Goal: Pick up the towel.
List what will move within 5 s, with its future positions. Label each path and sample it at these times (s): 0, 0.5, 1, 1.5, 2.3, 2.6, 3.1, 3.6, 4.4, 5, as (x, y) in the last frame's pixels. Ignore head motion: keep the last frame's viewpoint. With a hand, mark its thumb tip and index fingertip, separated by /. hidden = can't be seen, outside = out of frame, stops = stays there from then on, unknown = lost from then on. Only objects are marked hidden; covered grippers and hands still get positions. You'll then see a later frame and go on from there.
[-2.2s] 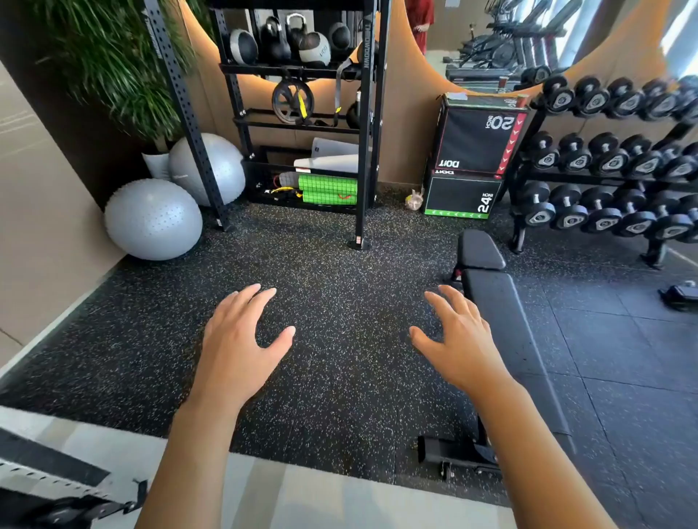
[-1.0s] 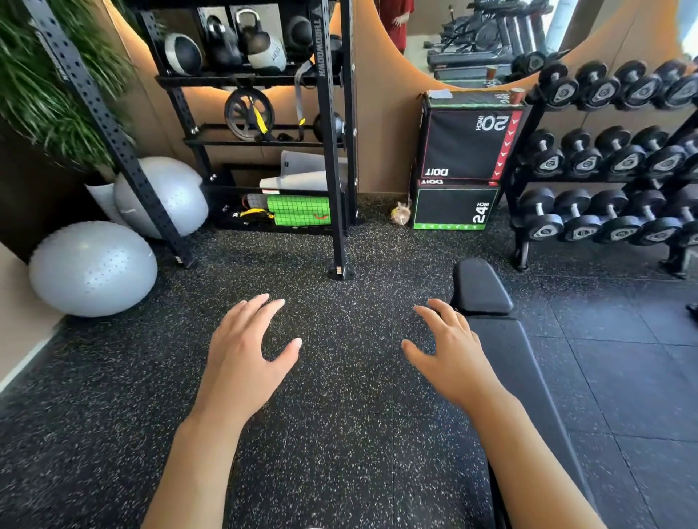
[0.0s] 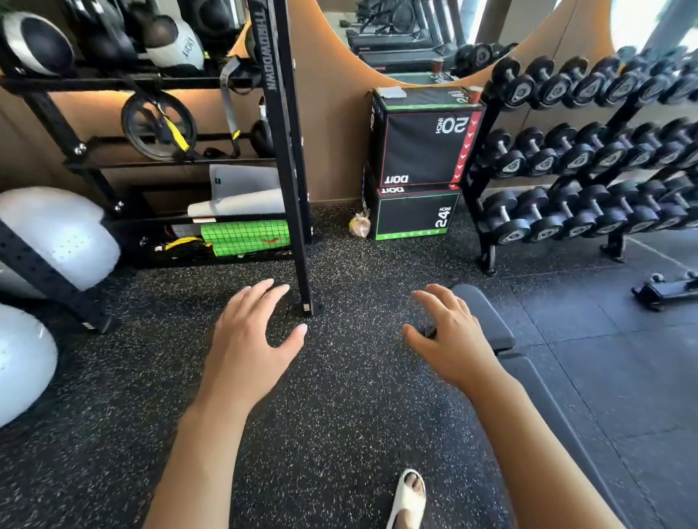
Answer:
left hand: (301, 323)/(284, 281) (382, 212)/(366, 185) (391, 159)/(381, 139) (369, 114)/(366, 99) (382, 98)/(382, 82) (396, 89)/(395, 75) (394, 79)/(392, 68) (387, 65)/(385, 57) (394, 67)/(390, 64) (377, 72)/(374, 69)
right hand: (404, 322)/(416, 289) (450, 224)/(457, 202) (448, 174)/(454, 161) (414, 130)/(424, 120) (424, 107)/(432, 100) (435, 98)/(441, 92) (425, 90)/(429, 84) (416, 76)/(421, 71) (411, 70)/(410, 71) (391, 90)/(389, 90)

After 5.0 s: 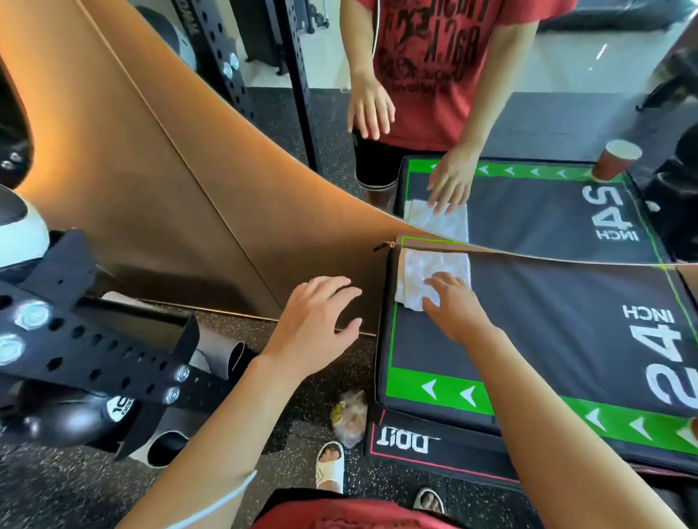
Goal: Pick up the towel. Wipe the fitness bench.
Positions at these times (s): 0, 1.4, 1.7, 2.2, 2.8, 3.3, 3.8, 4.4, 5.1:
small white towel: (432, 275) (454, 364) (452, 367) (449, 367) (435, 376) (357, 400) outside outside hidden
left hand: (356, 317)/(357, 289) (413, 398)/(421, 372) (409, 401)/(417, 378) (412, 385)/(418, 369) (404, 420)/(401, 400) (312, 470)/(307, 441) outside outside unknown
right hand: (425, 300)/(426, 285) (437, 396)/(448, 349) (438, 396)/(452, 359) (442, 395)/(456, 368) (440, 397)/(448, 386) (370, 423)/(374, 403) outside outside unknown

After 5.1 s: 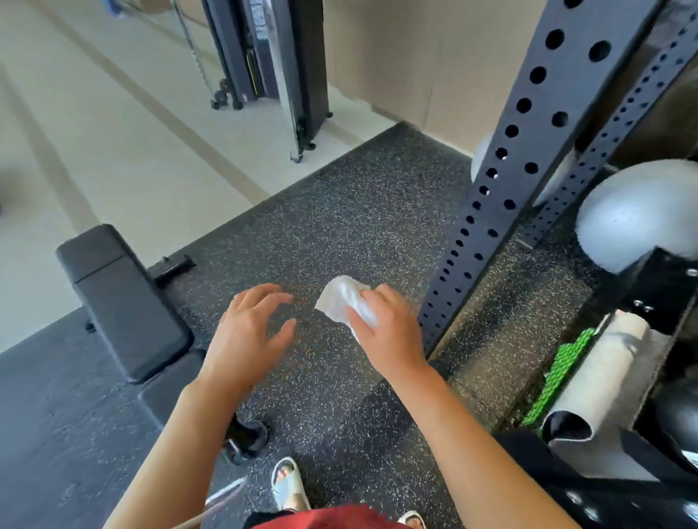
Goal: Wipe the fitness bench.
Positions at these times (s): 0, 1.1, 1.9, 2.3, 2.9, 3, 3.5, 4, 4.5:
small white towel: (346, 301) (171, 224) (170, 147) (123, 130) (25, 129) (14, 135) outside outside outside
left hand: (292, 320)/(291, 298) (112, 255)/(108, 239) (130, 175)/(121, 167) (83, 151)/(75, 143) outside outside outside outside outside
right hand: (351, 307)/(360, 303) (174, 227)/(183, 217) (172, 146)/(181, 145) (123, 130)/(130, 126) (27, 130)/(31, 125) (16, 135)/(19, 131) outside outside outside

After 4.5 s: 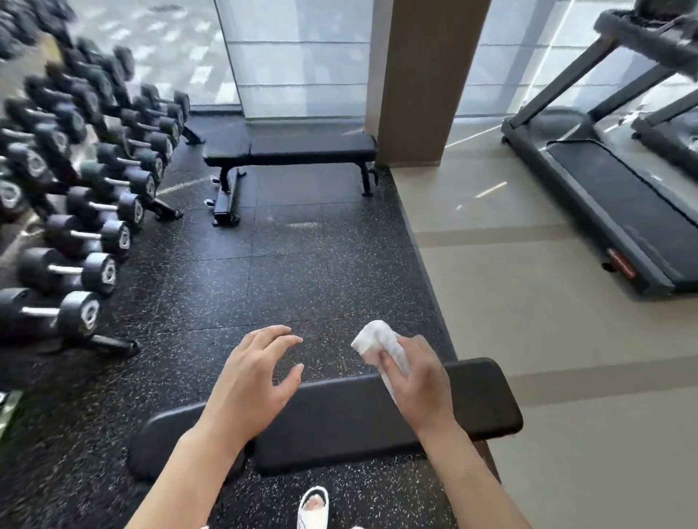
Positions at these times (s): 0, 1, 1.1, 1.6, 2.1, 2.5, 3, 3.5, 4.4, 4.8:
small white towel: (380, 345) (26, 444) (15, 448) (96, 419) (143, 427) (133, 418) (150, 458) (146, 423) (152, 460) (132, 431)
left hand: (298, 368)/(298, 342) outside outside (27, 463)/(35, 439) (110, 463)/(108, 442) (138, 477)/(125, 451) (140, 478)/(127, 454) (113, 451)/(117, 439) (126, 489)/(125, 479) (109, 474)/(106, 461)
right hand: (382, 350)/(389, 346) (28, 457)/(42, 434) (16, 460)/(32, 439) (101, 429)/(103, 417) (144, 433)/(149, 422) (139, 420)/(141, 406) (149, 470)/(149, 459) (139, 435)/(142, 427) (153, 472)/(148, 463) (127, 439)/(131, 434)

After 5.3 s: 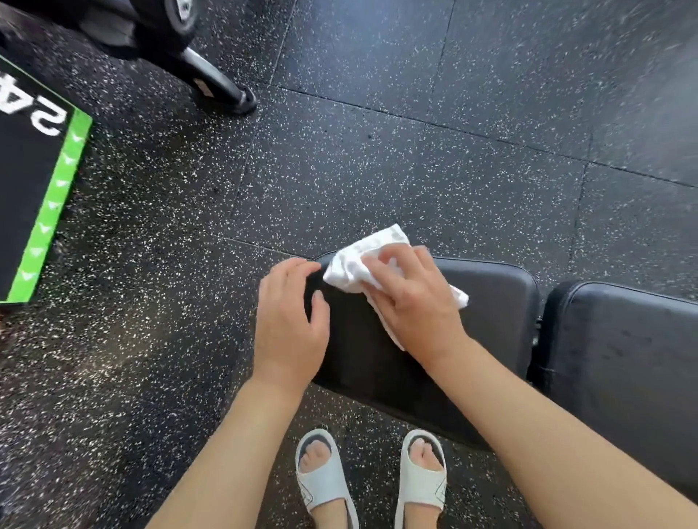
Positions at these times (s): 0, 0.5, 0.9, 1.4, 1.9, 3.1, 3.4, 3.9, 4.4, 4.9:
small white towel: (373, 264) (475, 271) (373, 256) (451, 319) (433, 281) (494, 312) (425, 262) (500, 335) (461, 370) (409, 320)
left hand: (313, 296)/(315, 270) (324, 294)/(311, 258) (324, 296)/(311, 260) (362, 327)/(376, 280) (356, 324)/(378, 289) (355, 328)/(375, 289) stops
right hand: (369, 275)/(372, 262) (466, 276)/(468, 262) (362, 262)/(368, 256) (441, 332)/(446, 313) (424, 286)/(435, 277) (488, 314)/(495, 306) (416, 265)/(424, 263) (495, 341)/(500, 331) (450, 384)/(458, 368) (392, 322)/(403, 311)

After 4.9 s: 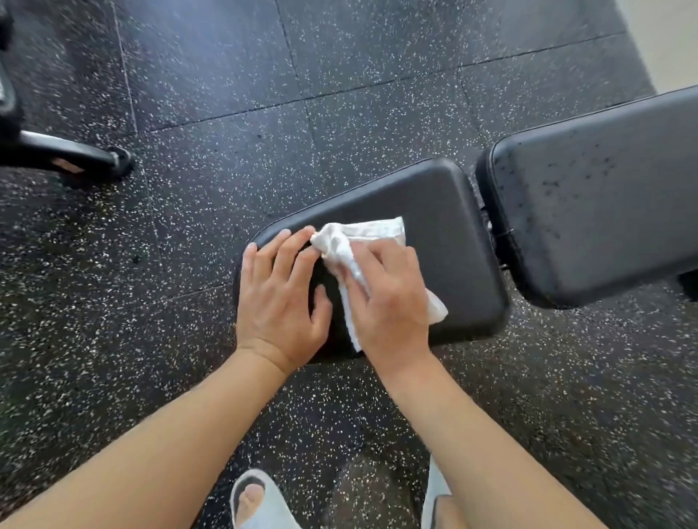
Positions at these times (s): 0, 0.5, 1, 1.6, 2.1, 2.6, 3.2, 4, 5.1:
small white towel: (362, 250) (450, 272) (386, 249) (426, 172) (365, 174) (277, 210) (277, 209) (302, 355) (266, 222)
left hand: (319, 287)/(314, 247) (307, 304)/(312, 254) (306, 306)/(303, 255) (339, 271)/(318, 252) (340, 276)/(319, 250) (340, 274)/(313, 251) (333, 272)/(317, 263) (190, 430)/(189, 412) (269, 344)/(269, 333)
right hand: (348, 259)/(354, 246) (447, 280)/(451, 264) (386, 269)/(384, 257) (422, 179)/(419, 172) (351, 166)/(377, 182) (263, 203)/(286, 212) (269, 203)/(299, 214) (316, 369)/(308, 366) (257, 213)/(275, 208)

